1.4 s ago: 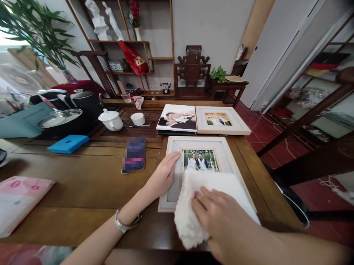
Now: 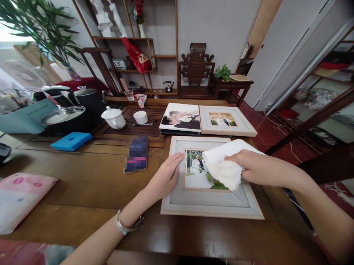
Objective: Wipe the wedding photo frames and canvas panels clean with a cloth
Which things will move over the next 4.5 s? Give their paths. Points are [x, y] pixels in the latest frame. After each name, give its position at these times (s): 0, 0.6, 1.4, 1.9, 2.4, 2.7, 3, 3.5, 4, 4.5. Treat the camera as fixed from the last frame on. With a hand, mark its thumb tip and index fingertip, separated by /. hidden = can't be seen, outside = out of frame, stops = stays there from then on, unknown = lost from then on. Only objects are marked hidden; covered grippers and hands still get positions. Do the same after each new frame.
white cloth: [213, 172] [209, 210] [205, 178] [231, 152] [217, 193] [218, 155] [203, 190] [217, 153] [216, 216] [234, 146]

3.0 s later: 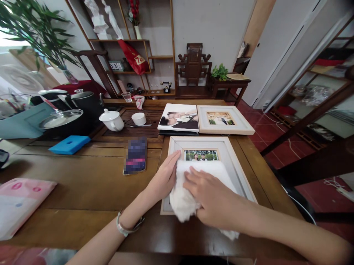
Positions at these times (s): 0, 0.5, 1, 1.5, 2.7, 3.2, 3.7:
white cloth: [202, 189] [215, 152] [215, 215] [232, 145] [227, 155] [192, 141] [204, 178]
left hand: [176, 166]/[183, 152] [177, 166]/[185, 155] [177, 167]/[185, 156] [178, 167]/[185, 157] [178, 167]/[185, 156] [176, 166]/[186, 162] [173, 161]/[170, 153]
right hand: [199, 207]/[184, 192] [210, 166]/[199, 154] [215, 249]/[193, 230] [232, 159]/[220, 145] [222, 162]/[213, 157] [201, 151]/[186, 148] [219, 197]/[192, 188]

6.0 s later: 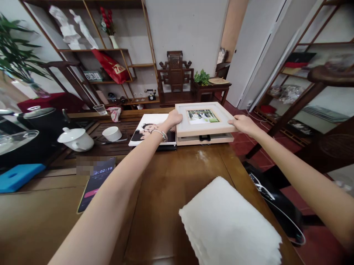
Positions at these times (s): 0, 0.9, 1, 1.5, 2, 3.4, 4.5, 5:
white cloth: [230, 225] [230, 225] [230, 225] [230, 225] [230, 225] [230, 225] [229, 185] [229, 169]
white canvas panel with couple close-up: [152, 130] [152, 130] [152, 130] [152, 130] [154, 129] [142, 196] [162, 181] [172, 189]
right hand: [228, 122]/[230, 123] [225, 128]/[225, 128] [225, 128]/[225, 128] [234, 145]/[230, 133] [235, 213]/[223, 197] [213, 175]/[194, 173] unknown

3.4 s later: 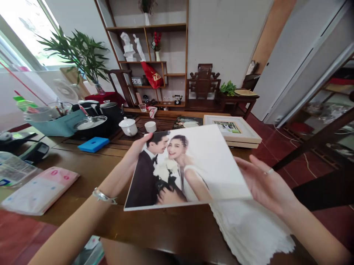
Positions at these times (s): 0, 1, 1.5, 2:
white cloth: [252, 228] [251, 187] [250, 171] [236, 173]
white canvas panel with couple close-up: [185, 166] [194, 164] [200, 171] [201, 172]
left hand: [156, 135]/[163, 136] [169, 153]/[175, 154] [180, 156]/[181, 155] [183, 157]/[181, 156]

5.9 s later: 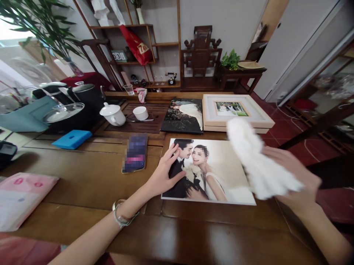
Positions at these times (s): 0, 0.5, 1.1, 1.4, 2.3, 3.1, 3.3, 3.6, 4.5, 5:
white cloth: [259, 163] [228, 152] [233, 155] [225, 193] [221, 173] [217, 156] [212, 172] [207, 191] [206, 148] [212, 148]
right hand: [263, 162]/[258, 146] [232, 170]/[216, 151] [234, 174]/[218, 152] [235, 218]/[205, 185] [225, 197]/[205, 170] [214, 175]/[201, 152] [203, 197]/[194, 170] [191, 215]/[188, 184] [195, 144]/[198, 150] [205, 145]/[203, 148]

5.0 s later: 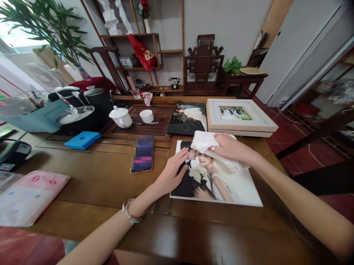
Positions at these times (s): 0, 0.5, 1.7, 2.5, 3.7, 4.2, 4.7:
white cloth: [218, 149] [219, 187] [217, 175] [221, 197] [215, 167] [237, 153] [242, 207]
right hand: [212, 147]/[209, 149] [225, 209]/[202, 185] [217, 199]/[201, 173] [222, 223]/[201, 189] [214, 189]/[198, 164] [245, 171]/[223, 152] [269, 238]/[222, 203]

